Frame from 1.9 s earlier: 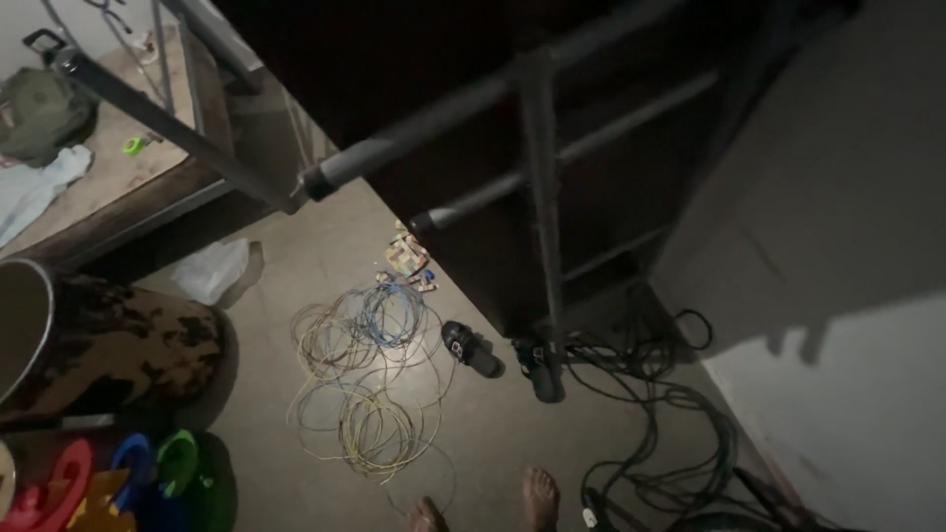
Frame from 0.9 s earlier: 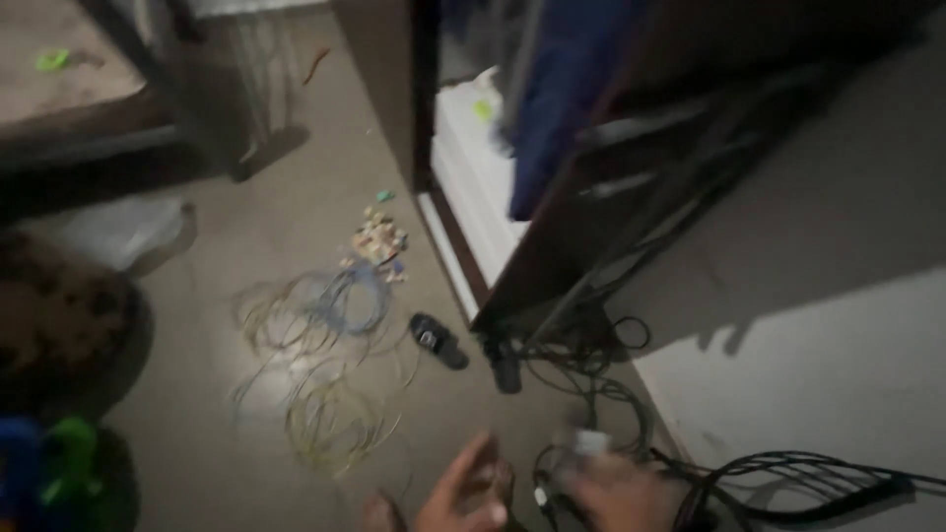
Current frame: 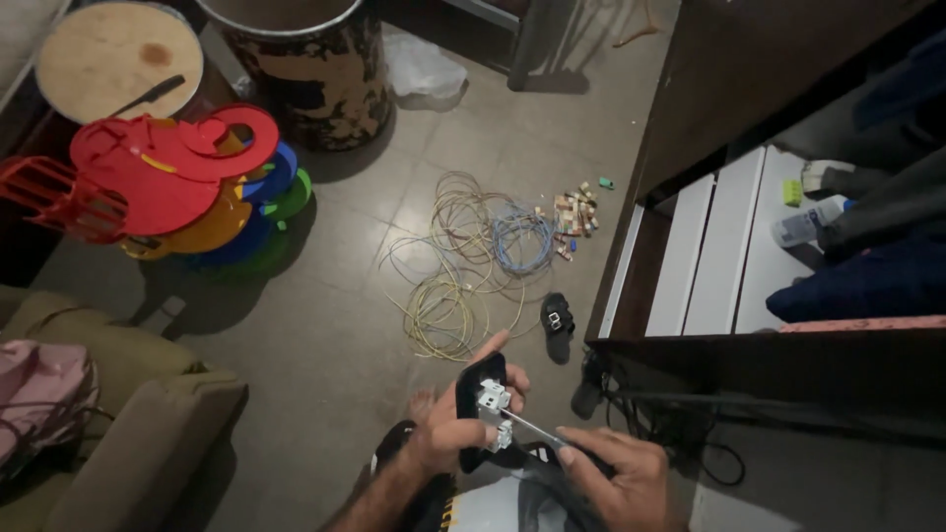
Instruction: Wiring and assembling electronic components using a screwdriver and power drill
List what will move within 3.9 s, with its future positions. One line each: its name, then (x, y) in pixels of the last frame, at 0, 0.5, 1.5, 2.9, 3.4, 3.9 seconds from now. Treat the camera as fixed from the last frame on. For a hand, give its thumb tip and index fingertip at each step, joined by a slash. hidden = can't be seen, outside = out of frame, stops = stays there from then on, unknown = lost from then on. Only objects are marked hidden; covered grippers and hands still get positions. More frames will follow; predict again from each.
black and white electrical socket plate: (485, 409) (499, 394) (527, 422) (545, 419) (625, 425) (668, 477)
dark-handled screwdriver: (562, 442) (571, 434) (584, 473) (623, 452) (701, 475) outside
left hand: (490, 435)/(506, 334) (509, 424)/(514, 327) (529, 452)/(553, 362) (549, 442)/(553, 357) (637, 461)/(640, 392) (668, 511)/(692, 442)
right hand: (566, 446)/(560, 430) (580, 437)/(566, 439) (589, 480)/(568, 498) (633, 450)/(615, 453) (717, 468)/(714, 498) outside

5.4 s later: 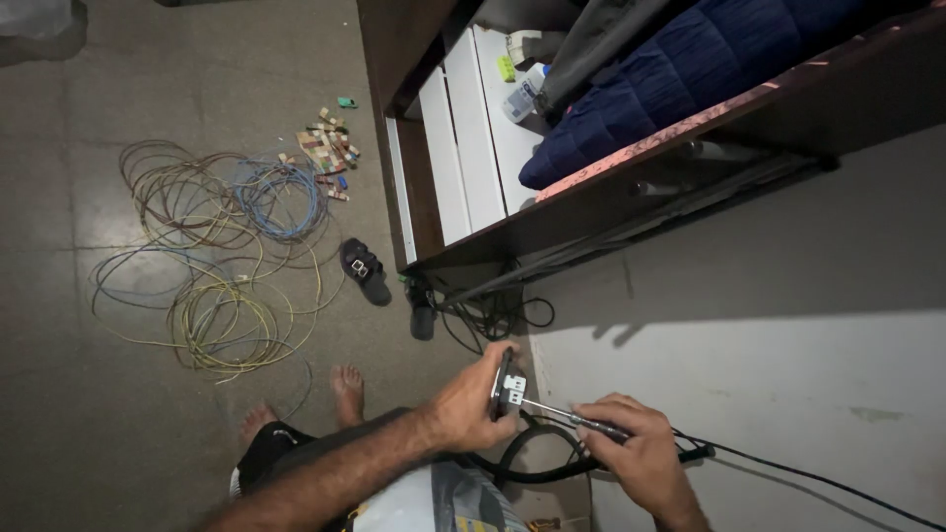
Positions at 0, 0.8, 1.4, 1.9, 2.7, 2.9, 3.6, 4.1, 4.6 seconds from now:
black and white electrical socket plate: (507, 387) (494, 389) (490, 400) (484, 401) (506, 403) stops
dark-handled screwdriver: (576, 418) (567, 427) (553, 440) (551, 434) (564, 437) (571, 436) stops
left hand: (514, 418)/(520, 347) (513, 415)/(517, 354) (493, 423)/(514, 361) (495, 423)/(505, 362) (507, 428)/(513, 376) stops
right hand: (580, 425)/(571, 409) (568, 437)/(565, 414) (556, 446)/(535, 447) (554, 442)/(568, 447) (571, 443)/(566, 445) (573, 449)/(567, 436) (570, 450)/(564, 429) (581, 442)/(564, 449) (577, 446)/(565, 424)

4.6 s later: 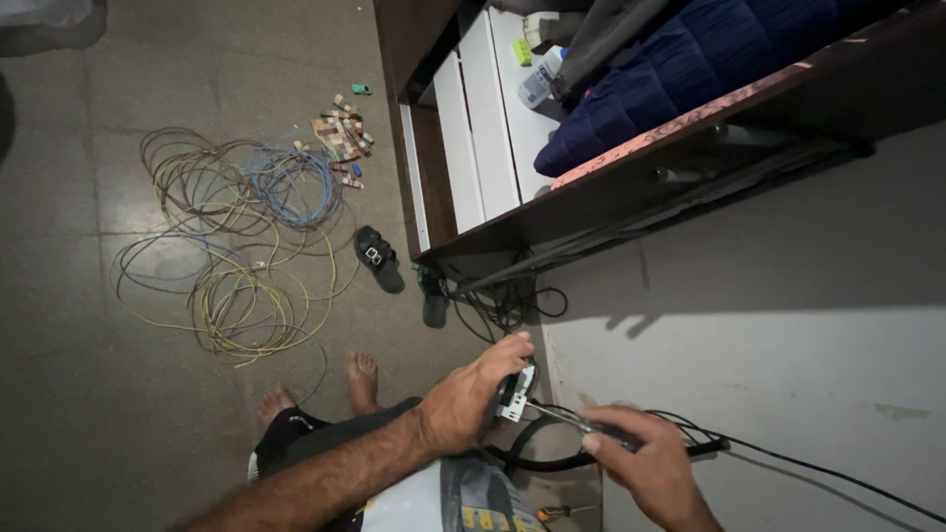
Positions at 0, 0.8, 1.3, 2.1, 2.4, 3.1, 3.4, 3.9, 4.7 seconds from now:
black and white electrical socket plate: (514, 393) (510, 392) (504, 390) (475, 363) (474, 361) (484, 363) (492, 384) (484, 375) (472, 361)
dark-handled screwdriver: (582, 426) (581, 424) (578, 424) (575, 407) (557, 421) (560, 417) (557, 417) (545, 413) (532, 408)
left hand: (520, 418)/(523, 362) (516, 417)/(520, 359) (514, 410)/(516, 345) (456, 346)/(496, 324) (454, 346)/(493, 319) (495, 385)/(503, 327) (513, 410)/(523, 345) (502, 396)/(515, 339) (483, 376)/(494, 326)
right hand: (588, 434)/(576, 411) (586, 430)/(578, 425) (581, 435)/(579, 407) (577, 419)/(574, 427) (565, 432)/(557, 427) (565, 427)/(565, 412) (560, 427)/(557, 419) (547, 425)/(547, 404) (532, 421)/(530, 390)

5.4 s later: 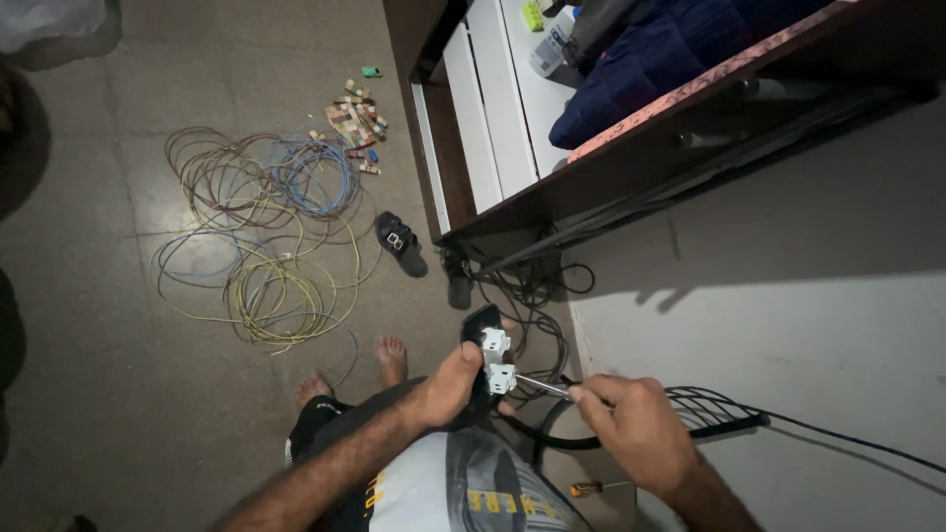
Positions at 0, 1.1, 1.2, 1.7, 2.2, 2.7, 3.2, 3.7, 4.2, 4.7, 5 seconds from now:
black and white electrical socket plate: (489, 361) (482, 385) (502, 377) (542, 410) (547, 423) (539, 421) (528, 422) stops
dark-handled screwdriver: (568, 393) (558, 395) (578, 386) (624, 407) (635, 437) (622, 430) (610, 436) (605, 435) (621, 439) (614, 435) (612, 431)
left hand: (475, 348)/(517, 337) (489, 408)/(492, 322) (511, 410)/(509, 317) (553, 444)/(545, 381) (554, 466)/(556, 407) (541, 447)/(555, 389) (515, 443)/(547, 379) (530, 452)/(551, 386) stops
right hand: (573, 394)/(575, 403) (565, 407)/(566, 389) (584, 395)/(585, 381) (631, 398)/(654, 431) (641, 429)/(650, 453) (629, 428)/(635, 446) (615, 445)/(614, 430) (607, 442)/(606, 431) (629, 443)/(629, 448) (621, 428)/(631, 460) (615, 437)/(606, 438)

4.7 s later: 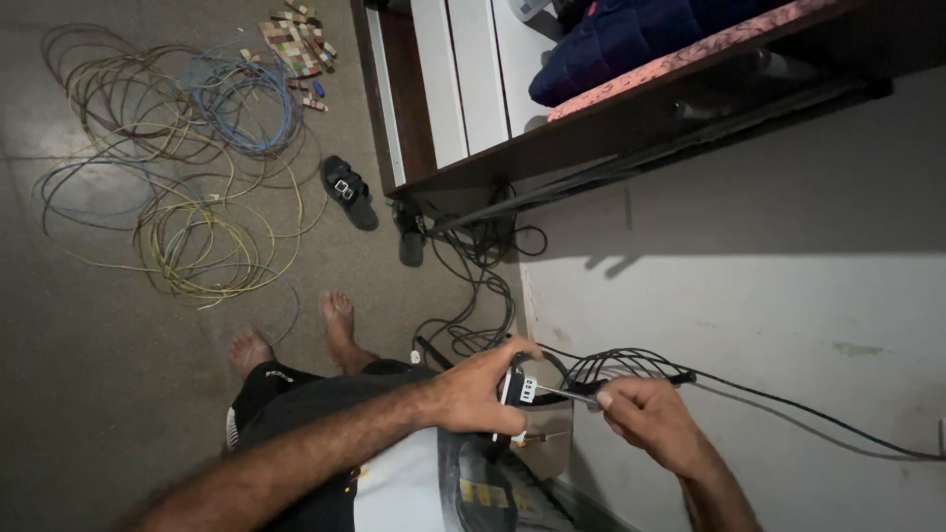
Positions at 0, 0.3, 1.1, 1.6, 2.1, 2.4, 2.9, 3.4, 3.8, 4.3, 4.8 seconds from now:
black and white electrical socket plate: (517, 393) (515, 392) (512, 388) (506, 384) (503, 379) (505, 382) (505, 382) (504, 387) (494, 372) (480, 362) (492, 364)
dark-handled screwdriver: (591, 400) (590, 397) (588, 396) (581, 389) (579, 384) (578, 385) (574, 390) (585, 389) (578, 388) (571, 390) (563, 394)
left hand: (519, 424)/(537, 359) (519, 422)/(536, 358) (514, 418)/(533, 356) (508, 414)/(526, 353) (528, 435)/(527, 322) (534, 440)/(525, 320) (525, 423)/(523, 330) (513, 407)/(526, 327) (475, 313)/(519, 326) (459, 300)/(519, 301) (488, 334)/(518, 293)
right hand: (600, 394)/(606, 423) (594, 402)/(583, 403) (594, 394)/(587, 401) (585, 394)/(577, 385) (581, 387)/(572, 379) (577, 391)/(566, 380) (576, 392)/(567, 382) (585, 395)/(578, 382) (585, 395)/(577, 382) (579, 399)/(570, 383) (571, 403)/(565, 384)

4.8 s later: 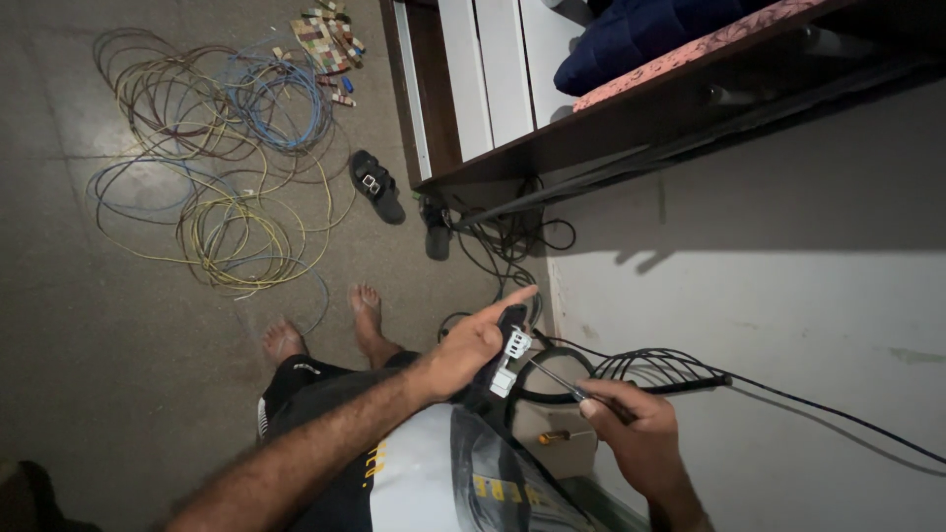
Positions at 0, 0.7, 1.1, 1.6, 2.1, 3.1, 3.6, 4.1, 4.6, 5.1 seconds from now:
black and white electrical socket plate: (503, 362) (507, 368) (508, 370) (506, 372) (508, 373) (486, 368) (487, 370) (466, 374) (388, 412) (364, 436)
dark-handled screwdriver: (579, 395) (580, 393) (578, 398) (576, 396) (576, 387) (584, 398) (561, 400) (547, 391) (435, 379) (391, 404)
left hand: (497, 331)/(533, 289) (518, 329)/(537, 299) (521, 333)/(538, 303) (518, 331)/(538, 306) (522, 336)/(534, 315) (481, 311)/(542, 314) (481, 314)/(541, 319) (452, 325)/(506, 319) (357, 375)/(405, 348) (326, 410)/(370, 375)
right hand: (587, 404)/(581, 384) (584, 398)/(577, 388) (586, 392)/(579, 422) (582, 401)/(577, 414) (576, 398)/(577, 383) (591, 410)/(596, 396) (569, 414)/(574, 403) (554, 408)/(555, 390) (444, 383)/(438, 375) (403, 406)/(393, 400)

